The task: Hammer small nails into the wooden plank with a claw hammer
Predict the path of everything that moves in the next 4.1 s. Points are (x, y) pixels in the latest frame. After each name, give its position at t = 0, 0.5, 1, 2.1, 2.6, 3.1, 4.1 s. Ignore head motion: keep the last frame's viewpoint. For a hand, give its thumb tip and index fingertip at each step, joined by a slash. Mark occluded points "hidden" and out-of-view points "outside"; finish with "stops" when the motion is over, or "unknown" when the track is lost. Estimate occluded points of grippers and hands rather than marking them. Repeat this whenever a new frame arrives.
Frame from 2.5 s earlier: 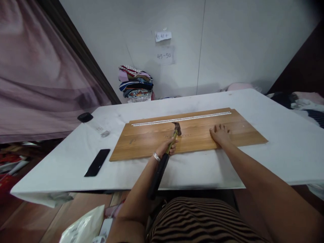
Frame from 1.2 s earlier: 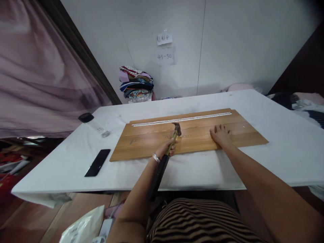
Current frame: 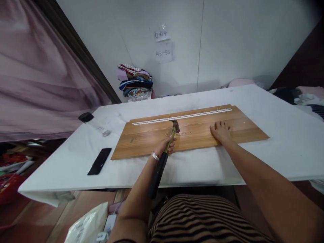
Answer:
claw hammer with yellow and black handle: (165, 152) (165, 152) (167, 152) (167, 151) (168, 151) (169, 152) (171, 139)
left hand: (175, 134)/(175, 140) (174, 134)/(175, 140) (176, 135)/(176, 140) (177, 134)/(177, 140) (177, 134)/(177, 140) (178, 134)/(178, 140) (174, 122)/(175, 127)

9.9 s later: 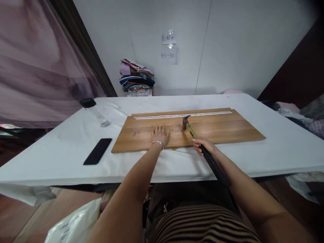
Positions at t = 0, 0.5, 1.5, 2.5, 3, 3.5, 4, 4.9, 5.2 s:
claw hammer with yellow and black handle: (199, 143) (200, 144) (200, 144) (199, 143) (199, 143) (199, 143) (200, 144) (206, 139) (202, 140)
right hand: (190, 140)/(197, 143) (190, 141)/(196, 141) (190, 140)/(196, 141) (190, 139)/(196, 141) (190, 140)/(196, 141) (189, 140)/(195, 141) (189, 140)/(197, 143) (196, 135)/(198, 136) (195, 135)/(196, 136)

